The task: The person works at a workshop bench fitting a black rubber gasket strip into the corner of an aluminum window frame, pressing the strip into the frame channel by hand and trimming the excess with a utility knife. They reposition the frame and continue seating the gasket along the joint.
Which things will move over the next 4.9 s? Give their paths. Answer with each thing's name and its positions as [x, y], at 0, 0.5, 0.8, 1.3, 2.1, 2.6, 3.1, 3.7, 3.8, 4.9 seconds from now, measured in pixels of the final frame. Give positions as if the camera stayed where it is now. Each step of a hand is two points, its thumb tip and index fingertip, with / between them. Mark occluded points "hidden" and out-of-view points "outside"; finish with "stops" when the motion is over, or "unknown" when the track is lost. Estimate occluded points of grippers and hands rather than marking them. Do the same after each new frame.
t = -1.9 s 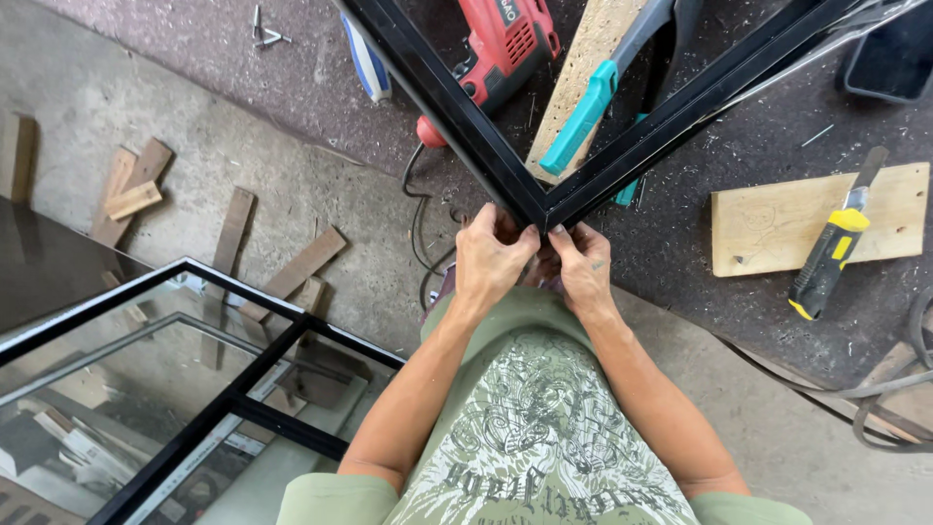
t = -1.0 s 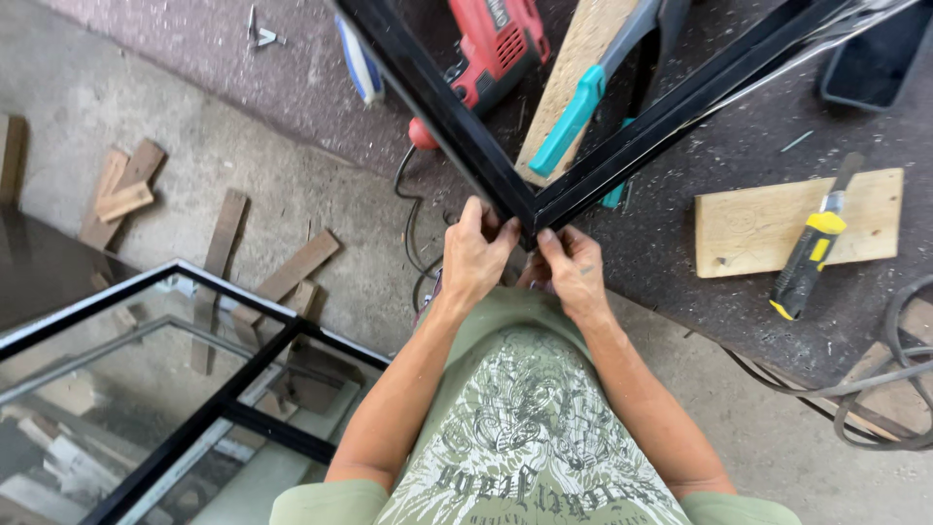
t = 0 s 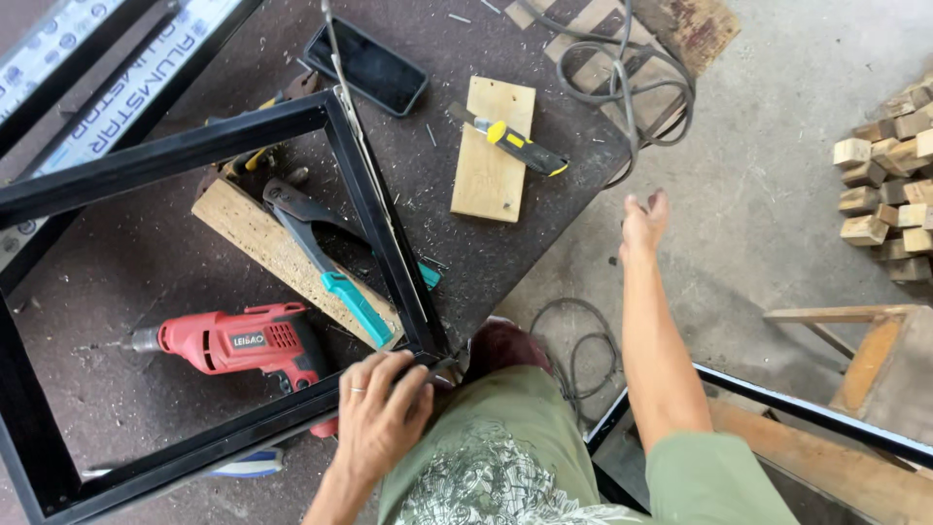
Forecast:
black aluminum window frame: [219, 292] [201, 295] [201, 295] [201, 295] [201, 295] [208, 299] [235, 255] [259, 257] stops
long rubber gasket strip: [624, 88] [616, 197] [611, 254] [536, 398] [482, 344] [528, 365] [468, 378] [460, 382] [460, 384] [471, 394]
left hand: [427, 387]/[423, 367] [538, 364]/[507, 318] [493, 365]/[482, 327] [349, 514]/[361, 483] [533, 401]/[531, 397] [417, 351]/[416, 344] [403, 372]/[428, 338] [412, 380]/[429, 347] [412, 382]/[431, 348] [414, 386]/[435, 357]
right hand: [627, 159]/[651, 143] [626, 229]/[632, 212] [621, 301]/[627, 264] [582, 339]/[578, 336] [489, 383]/[484, 364] [525, 368]/[526, 372] [428, 367]/[432, 374] [427, 373]/[424, 385] [428, 375]/[423, 384] [435, 376]/[429, 388]

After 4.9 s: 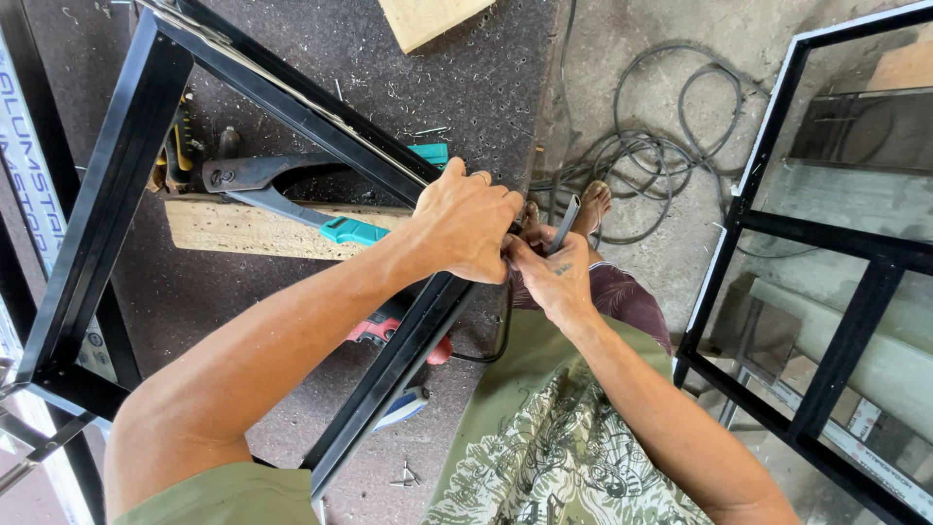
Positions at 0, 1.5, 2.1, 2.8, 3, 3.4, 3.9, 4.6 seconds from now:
long rubber gasket strip: [563, 227] [545, 262] [555, 265] [550, 267] [554, 275] [552, 269] [550, 270] [547, 257]
left hand: [488, 263]/[492, 221] [492, 261]/[499, 224] [497, 261]/[507, 231] stops
right hand: [508, 238]/[510, 252] [541, 266]/[550, 265] [548, 271]/[565, 271] [542, 274]/[558, 271] [547, 281]/[561, 278] [545, 275]/[560, 273] [545, 278]/[561, 275] [546, 261]/[555, 267]

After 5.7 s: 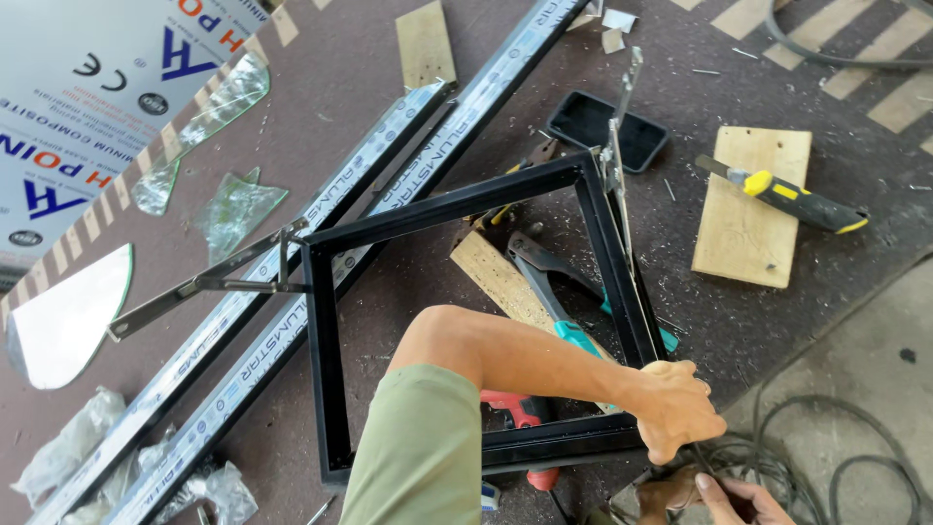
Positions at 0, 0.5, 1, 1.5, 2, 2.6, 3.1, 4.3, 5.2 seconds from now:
black aluminum window frame: [474, 314] [471, 302] [490, 289] stops
long rubber gasket strip: [710, 470] [705, 493] [687, 495] [672, 484] [662, 467] [665, 465] [663, 478] stops
left hand: [647, 444]/[681, 433] [647, 453]/[672, 443] [642, 447]/[668, 436] [637, 451]/[663, 433] [638, 450]/[657, 430] [639, 452]/[663, 433] [635, 450]/[660, 434] [634, 454]/[659, 438] [629, 456]/[658, 439]
right hand: [703, 461]/[715, 470] [707, 517]/[709, 506] [697, 520]/[703, 522] [675, 494]/[682, 500] [663, 473]/[678, 478] [659, 460]/[663, 464] [669, 489]/[673, 496] [657, 469]/[659, 476] [649, 479]/[654, 472]

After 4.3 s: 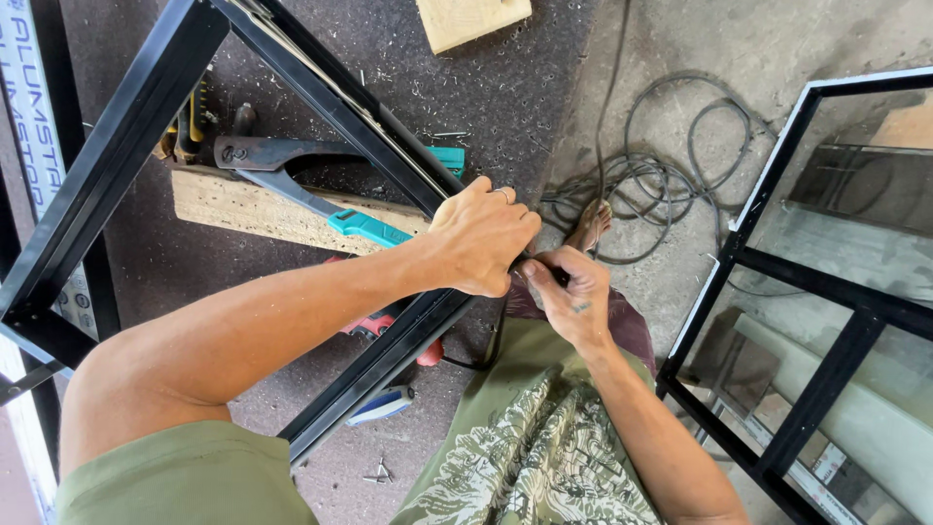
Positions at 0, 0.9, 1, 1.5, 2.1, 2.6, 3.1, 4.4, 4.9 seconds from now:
black aluminum window frame: [251, 219] [251, 216] [251, 215] [251, 213] [253, 214] [254, 216] [253, 224] [254, 238] [264, 251]
right hand: [527, 264]/[533, 267] [527, 274]/[530, 265] [540, 276]/[544, 271] [529, 273]/[533, 265] [534, 272]/[540, 280] [542, 274]/[546, 282] [537, 268]/[539, 263] [517, 275]/[523, 277] outside

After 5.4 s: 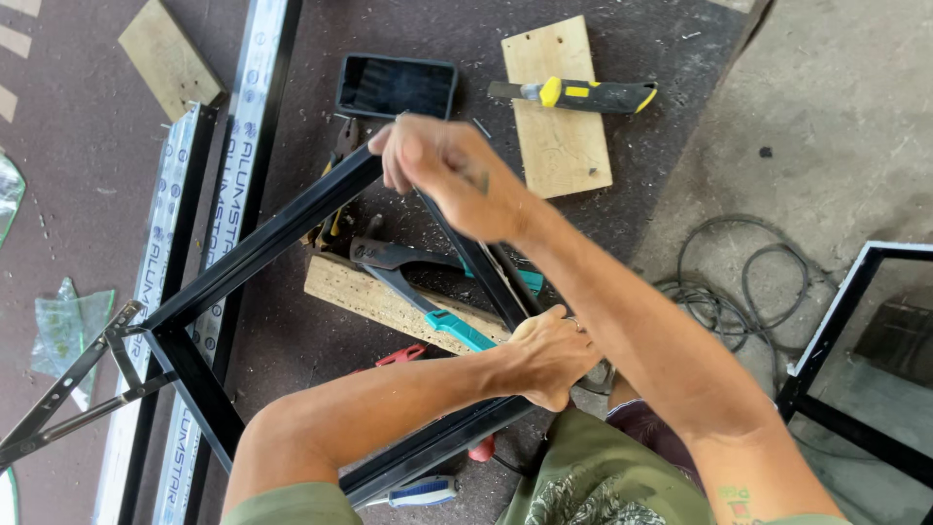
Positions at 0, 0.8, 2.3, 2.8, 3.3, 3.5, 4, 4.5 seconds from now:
black aluminum window frame: [350, 321] [365, 320] [362, 320] [362, 320] [363, 316] [364, 316] [362, 321] [385, 304]
long rubber gasket strip: [595, 382] [440, 203] [459, 228] [479, 258] [476, 243] [465, 226] [444, 204] [598, 375]
metal friction stay hinge: [423, 182] [403, 185] [430, 180] stops
left hand: [542, 382]/[572, 360] [534, 413]/[574, 377] [546, 423]/[579, 385] [553, 413]/[573, 380] [541, 407]/[575, 368] [541, 402]/[574, 367] [536, 403]/[549, 392] [548, 399]/[574, 366]
right hand: [410, 145]/[419, 183] [403, 128]/[409, 128] [421, 159]/[430, 176] [484, 258]/[488, 253] [477, 241]/[485, 246] [466, 214]/[468, 204] [414, 143]/[425, 158] [601, 300]/[588, 296]

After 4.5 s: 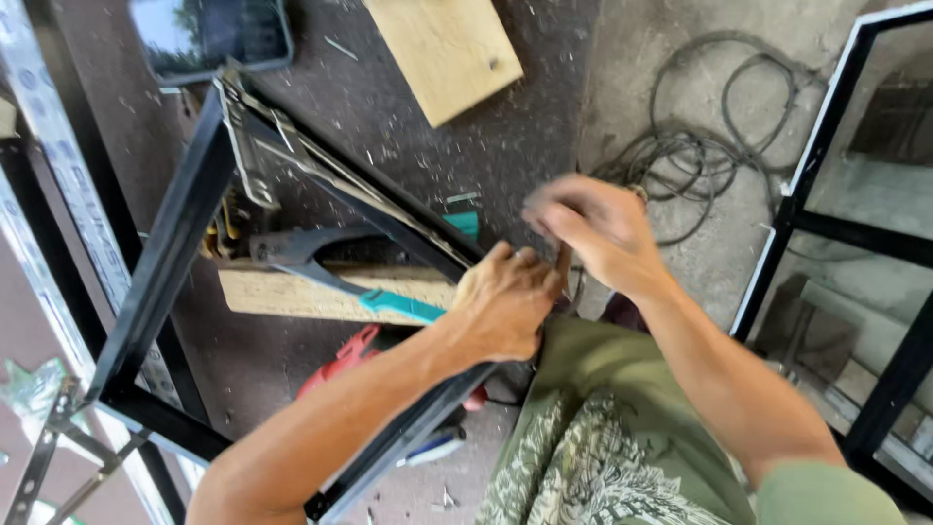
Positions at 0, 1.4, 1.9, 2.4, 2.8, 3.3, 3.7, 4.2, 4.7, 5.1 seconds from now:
black aluminum window frame: [306, 299] [289, 331] [418, 424] stops
long rubber gasket strip: [571, 284] [567, 264] [560, 230] [533, 274] [536, 274] [539, 269] [539, 270] [540, 275] stops
yellow and black utility knife: outside outside outside outside [648, 213] [606, 305] [603, 303] [603, 314] stops
left hand: [526, 325]/[544, 282] [538, 305]/[545, 267] [592, 350]/[577, 335] [548, 291]/[536, 286] [546, 292]/[537, 287] [546, 291]/[540, 286] [544, 291]/[541, 285] [544, 297]/[540, 289] stops
right hand: [547, 210]/[533, 209] [560, 289]/[562, 264] [625, 125]/[622, 115] outside [688, 180]/[660, 174] [638, 279]/[607, 255] [633, 277]/[602, 256] [637, 284]/[601, 268] stops

